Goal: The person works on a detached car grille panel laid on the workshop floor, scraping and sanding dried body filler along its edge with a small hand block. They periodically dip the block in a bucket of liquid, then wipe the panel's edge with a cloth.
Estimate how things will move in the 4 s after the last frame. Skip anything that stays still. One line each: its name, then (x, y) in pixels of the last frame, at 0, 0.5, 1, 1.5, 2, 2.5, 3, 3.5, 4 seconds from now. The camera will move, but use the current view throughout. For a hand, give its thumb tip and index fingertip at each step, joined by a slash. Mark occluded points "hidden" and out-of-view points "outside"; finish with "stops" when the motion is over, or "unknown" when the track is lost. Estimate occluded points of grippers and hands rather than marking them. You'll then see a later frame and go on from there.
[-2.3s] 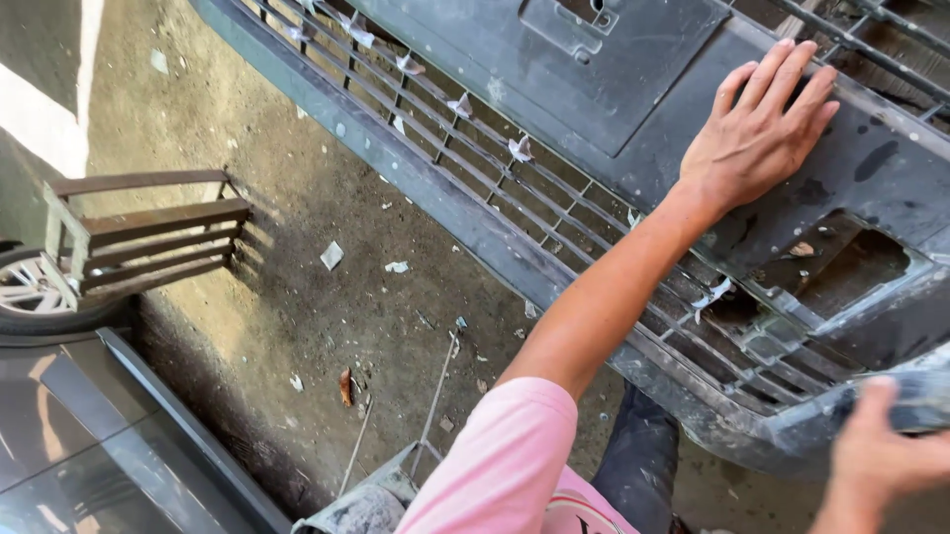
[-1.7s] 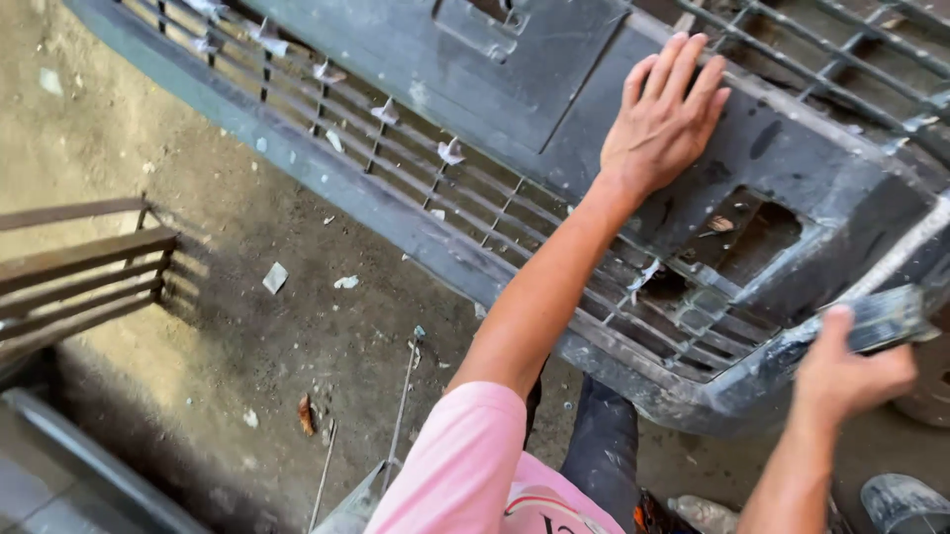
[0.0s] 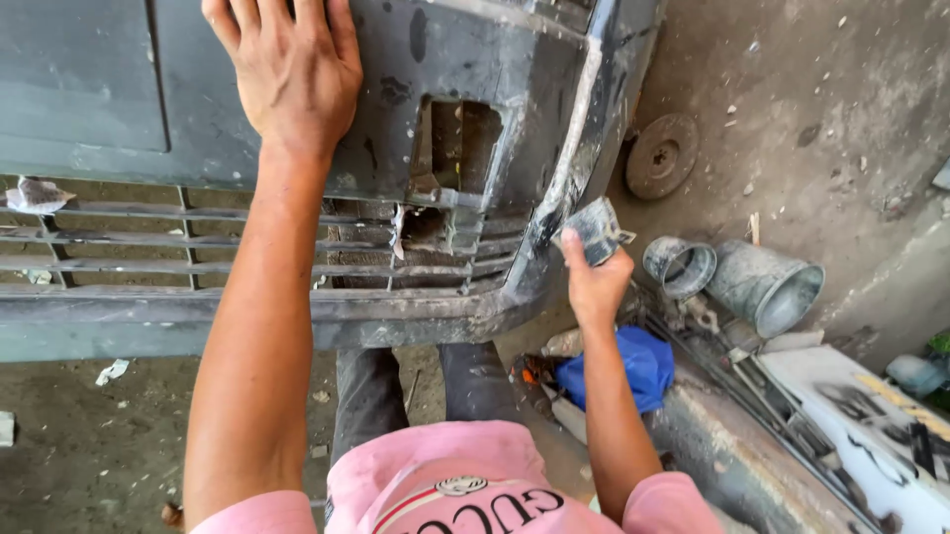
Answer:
small dark sanding block: (594, 231) (582, 180) (605, 111) (604, 108) (567, 188) (567, 229) (619, 305) (659, 252) (597, 183)
right hand: (568, 232)/(569, 233) (555, 182)/(567, 179) (575, 123)/(584, 117) (576, 120)/(593, 105) (548, 186)/(561, 186) (547, 218)/(565, 225) (602, 300)/(601, 307) (642, 248)/(637, 247) (588, 171)/(594, 171)

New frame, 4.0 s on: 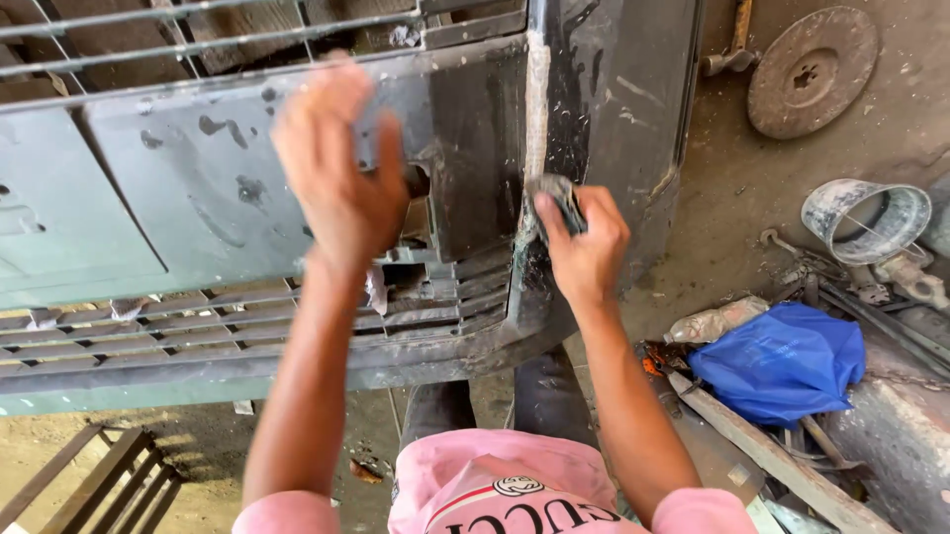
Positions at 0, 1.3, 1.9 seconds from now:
left hand: (386, 111)/(363, 75) (295, 37)/(256, 1) (296, 40)/(267, 14)

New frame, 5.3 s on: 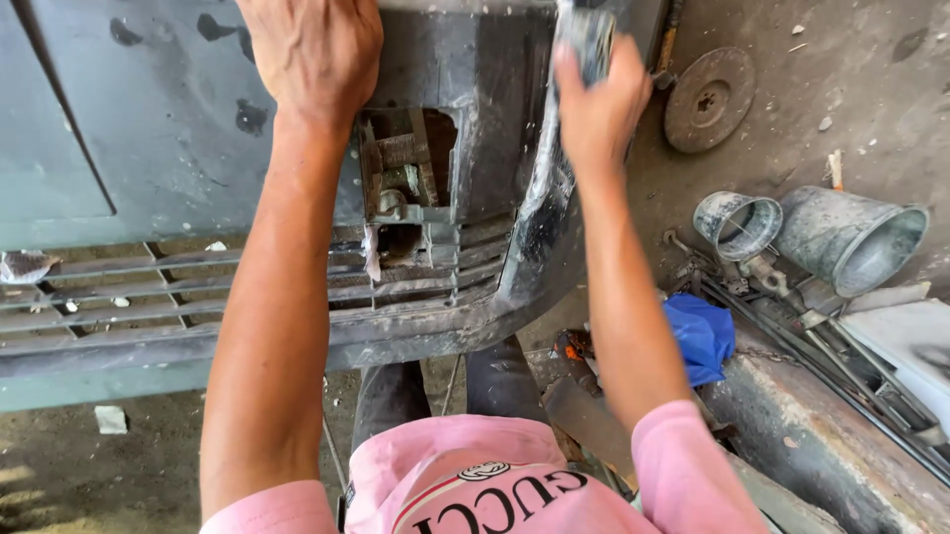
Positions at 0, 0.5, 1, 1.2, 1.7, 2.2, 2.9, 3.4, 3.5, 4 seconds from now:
small dark sanding block: (591, 44) (578, 80) (585, 88) (571, 275) (693, 319) (630, 343) (437, 491) outside outside outside
right hand: (559, 68)/(579, 60) (551, 91)/(572, 82) (563, 93)/(582, 92) (559, 270)/(567, 257) (672, 308)/(677, 308) (626, 336)/(630, 332) (434, 493)/(437, 489) outside outside outside

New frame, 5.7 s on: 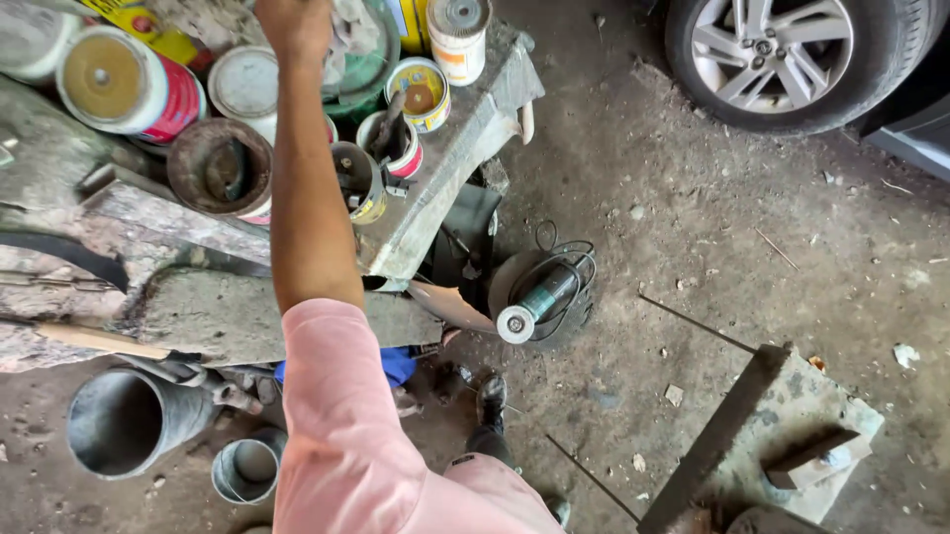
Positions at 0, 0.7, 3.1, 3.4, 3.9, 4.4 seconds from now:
grey-white cloth rag: (347, 36) hidden outside outside outside outside

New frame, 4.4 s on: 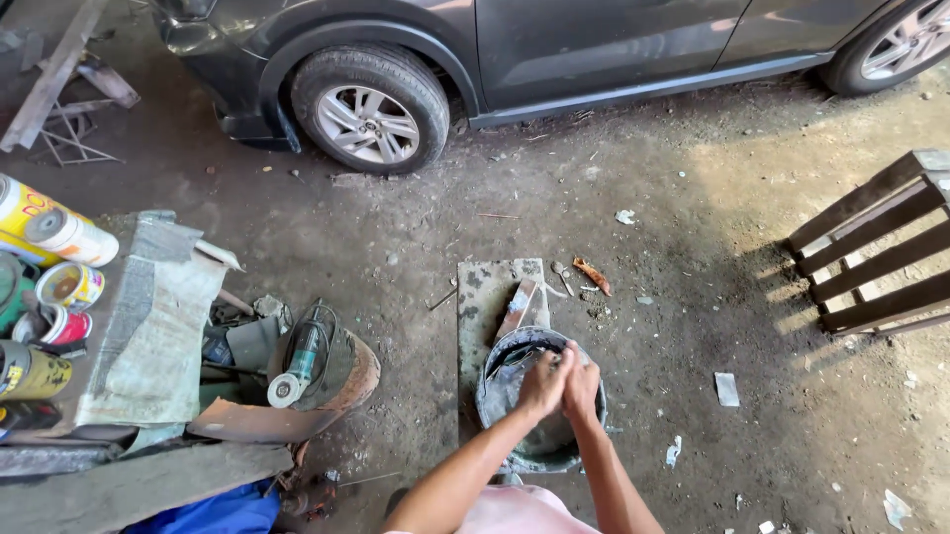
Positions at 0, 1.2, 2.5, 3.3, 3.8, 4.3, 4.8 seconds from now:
grey-white cloth rag: (561, 360) (575, 400) (458, 366) outside outside (452, 511) (516, 335)
left hand: (560, 354)/(559, 368) (598, 355)/(600, 351) (474, 362)/(460, 318) outside outside (547, 385)/(521, 392) (506, 313)/(502, 339)
right hand: (571, 343)/(562, 363) (561, 387)/(559, 368) (437, 387)/(452, 361) outside outside (504, 429)/(513, 425) (526, 377)/(517, 335)

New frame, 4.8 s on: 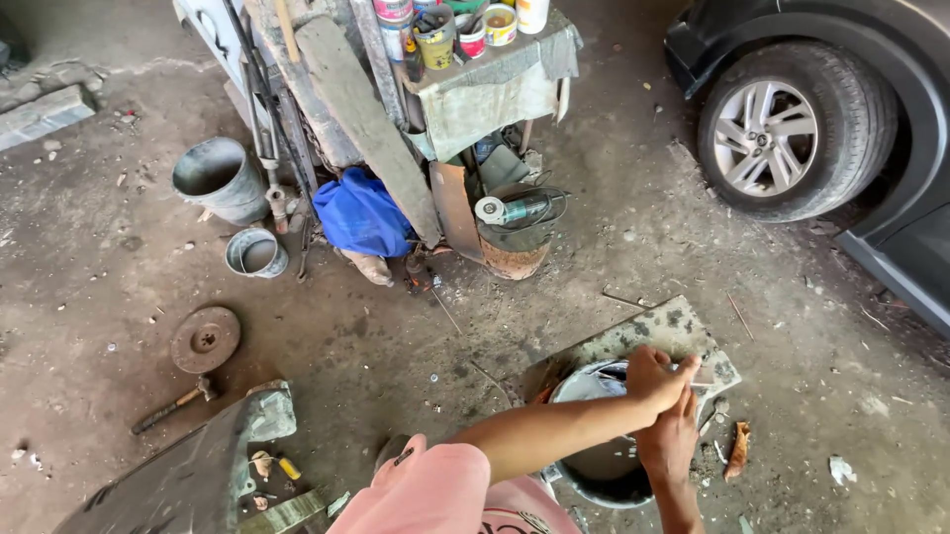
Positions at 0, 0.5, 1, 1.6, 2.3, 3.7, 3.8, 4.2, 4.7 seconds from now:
grey-white cloth rag: (677, 380) hidden hidden (707, 388) (355, 473) outside outside outside outside
left hand: (695, 360)/(662, 367) (668, 427)/(700, 425) (638, 400)/(639, 393) (696, 393)/(687, 394) (364, 462)/(347, 486) outside outside outside outside
right hand: (640, 406)/(677, 380) (648, 444)/(646, 442) (653, 410)/(659, 380) (695, 360)/(686, 341) (490, 153)/(481, 145) outside outside outside outside

